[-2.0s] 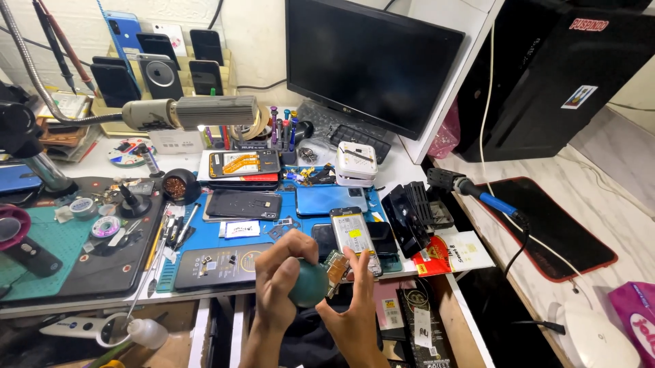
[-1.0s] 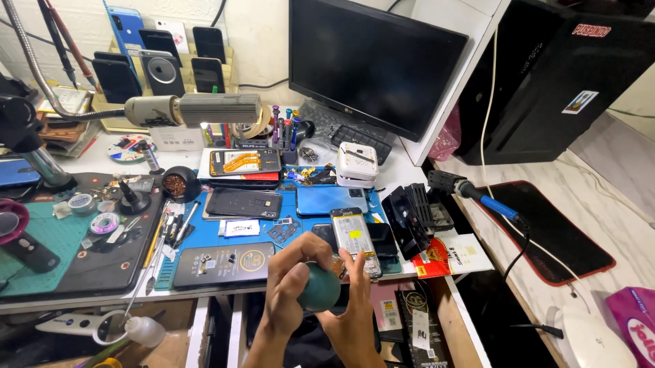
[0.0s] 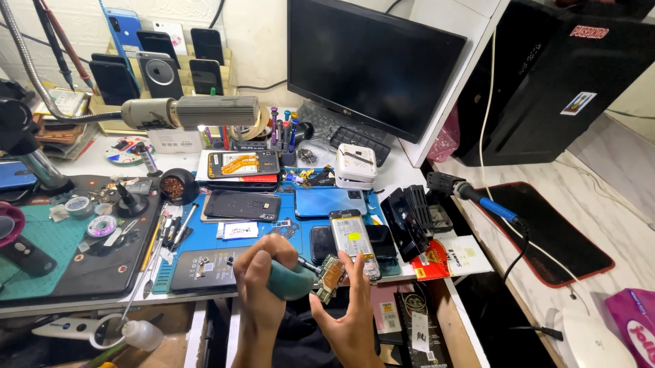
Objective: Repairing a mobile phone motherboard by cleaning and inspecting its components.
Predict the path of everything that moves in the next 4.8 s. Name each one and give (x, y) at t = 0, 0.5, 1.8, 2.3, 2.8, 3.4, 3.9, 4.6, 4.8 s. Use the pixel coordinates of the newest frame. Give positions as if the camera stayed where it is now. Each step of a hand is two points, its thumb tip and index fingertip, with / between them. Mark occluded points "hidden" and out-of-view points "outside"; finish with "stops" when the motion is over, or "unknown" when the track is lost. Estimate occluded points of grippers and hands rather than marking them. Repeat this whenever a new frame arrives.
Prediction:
green rubber air blower: (290, 281) (286, 281) (307, 281) (309, 288) (310, 293) (308, 295) (312, 296) (309, 292) (311, 288)
phone motherboard with copper shield: (329, 278) (324, 279) (310, 304) (323, 275) (323, 273) (325, 274) (325, 275) (322, 279) (310, 309)
left hand: (264, 255)/(288, 270) (259, 254)/(281, 276) (290, 258)/(311, 265) (291, 258)/(308, 274) (298, 263)/(307, 285) (298, 262)/(308, 285) (300, 260)/(304, 286) (292, 262)/(305, 282) (298, 262)/(319, 269)
right hand: (313, 297)/(363, 253) (309, 301)/(356, 257) (300, 316)/(348, 265) (303, 309)/(353, 259) (307, 309)/(359, 256) (310, 306)/(362, 252) (307, 304)/(361, 253) (305, 311)/(351, 259) (300, 317)/(351, 265)

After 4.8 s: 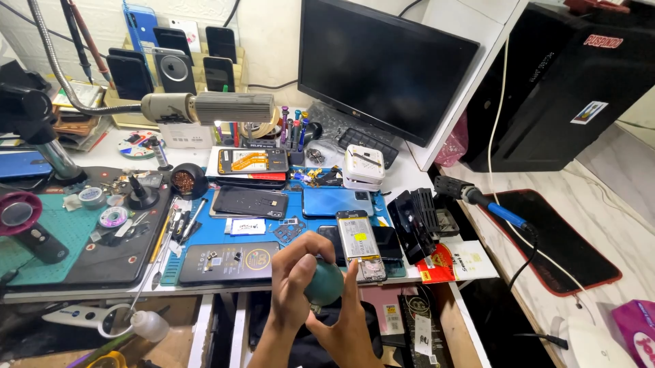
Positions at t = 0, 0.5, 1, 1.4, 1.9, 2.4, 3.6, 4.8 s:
green rubber air blower: (323, 283) (317, 279) (317, 287) (313, 304) (315, 299) (311, 292) (294, 282) (297, 276)
phone motherboard with copper shield: (317, 307) (312, 305) (323, 292) (332, 282) (343, 270) (337, 278) (330, 283) (323, 288)
left hand: (312, 257)/(331, 265) (297, 253)/(318, 265) (309, 252)/(317, 266) (304, 266)/(297, 287) (305, 260)/(307, 284) (299, 259)/(307, 285) (272, 249)/(289, 272) (273, 251)/(297, 263)
right hand: (307, 314)/(359, 265) (303, 321)/(351, 264) (310, 317)/(353, 260) (358, 259)/(331, 247) (325, 302)/(368, 259) (321, 303)/(381, 257) (315, 303)/(371, 260) (308, 309)/(362, 266)

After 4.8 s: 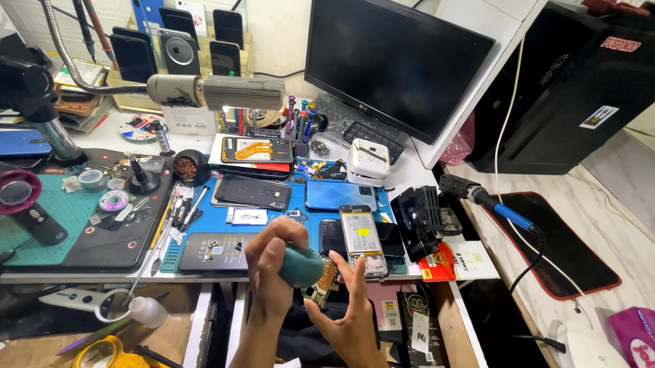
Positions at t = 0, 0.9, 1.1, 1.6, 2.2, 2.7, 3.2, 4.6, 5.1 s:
green rubber air blower: (300, 267) (285, 269) (298, 262) (318, 275) (325, 279) (328, 281) (329, 288) (302, 279) (306, 281)
phone motherboard with copper shield: (323, 280) (311, 288) (312, 290) (313, 301) hidden hidden hidden (329, 276) (329, 277)
left hand: (277, 240)/(300, 253) (254, 241)/(278, 260) (269, 241)/(299, 247) (299, 249)/(317, 261) (312, 250)/(332, 263) (319, 249)/(336, 264) (326, 252)/(338, 270) (285, 244)/(296, 269) (294, 249)/(304, 267)
right hand: (307, 301)/(364, 259) (300, 309)/(352, 265) (299, 310)/(352, 267) (305, 314)/(357, 266) (310, 305)/(367, 261) (313, 302)/(372, 256) stops

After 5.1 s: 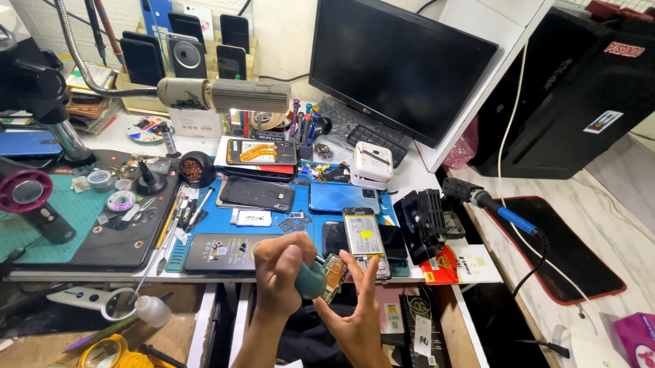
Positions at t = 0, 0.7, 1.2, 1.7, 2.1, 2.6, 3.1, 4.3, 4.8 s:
green rubber air blower: (310, 280) (305, 279) (293, 275) (309, 282) (317, 290) (316, 284) (308, 318) (348, 303) (331, 303)
phone motherboard with copper shield: (333, 277) (326, 281) (310, 295) (308, 309) (344, 274) (341, 290) (320, 297) (322, 315) (322, 310)
left hand: (299, 248)/(308, 267) (288, 250)/(298, 272) (269, 249)/(284, 269) (284, 252)/(296, 275) (288, 270)/(318, 276) (292, 267)/(319, 266) (286, 300)/(306, 306) (333, 278)/(340, 289) (311, 276)/(317, 294)
right hand: (317, 298)/(380, 259) (309, 304)/(369, 262) (296, 317)/(354, 273) (298, 319)/(355, 269) (355, 277)/(326, 260) (345, 282)/(319, 270) (337, 286)/(313, 274) (332, 293)/(317, 283) (333, 292)/(317, 284)

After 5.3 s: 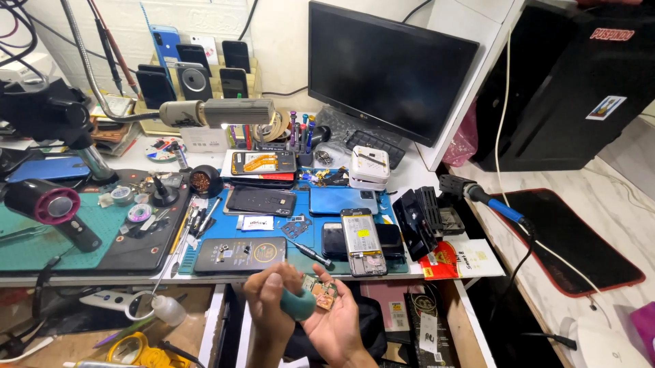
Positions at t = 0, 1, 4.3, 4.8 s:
green rubber air blower: (298, 304) (278, 290) (306, 310) (297, 318)
phone motherboard with copper shield: (320, 292) (319, 301) hidden (342, 309)
left hand: (279, 278)/(293, 299) (253, 265)/(273, 279) (310, 279)/(315, 288) (297, 279)/(303, 296)

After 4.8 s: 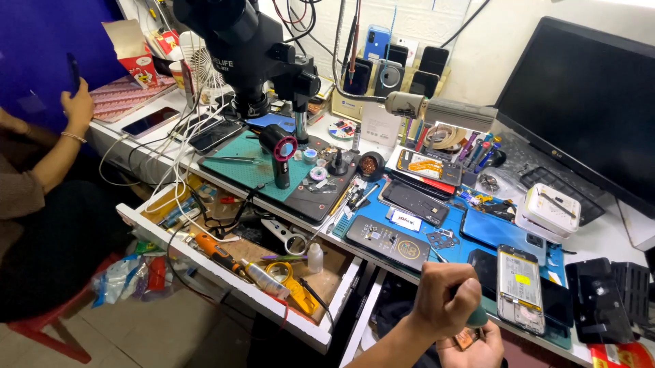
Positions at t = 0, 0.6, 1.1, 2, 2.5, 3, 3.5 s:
green rubber air blower: (476, 316) (443, 312) (326, 298) (300, 280) stops
phone motherboard with copper shield: (466, 336) (466, 324) (465, 325) (487, 310) (485, 310) (496, 319) (508, 329)
left hand: (474, 282)/(467, 301) (434, 288)/(432, 301) (342, 296)/(331, 291) (457, 279)/(480, 308) (461, 290)/(485, 316) (487, 327)/(496, 326) (483, 338)/(500, 318)
right hand: (481, 316)/(471, 306) (489, 314)/(468, 297) (482, 317)/(465, 291) (542, 299)/(490, 277) (539, 290)/(480, 275) (561, 316)/(497, 291) (560, 320)/(503, 284)

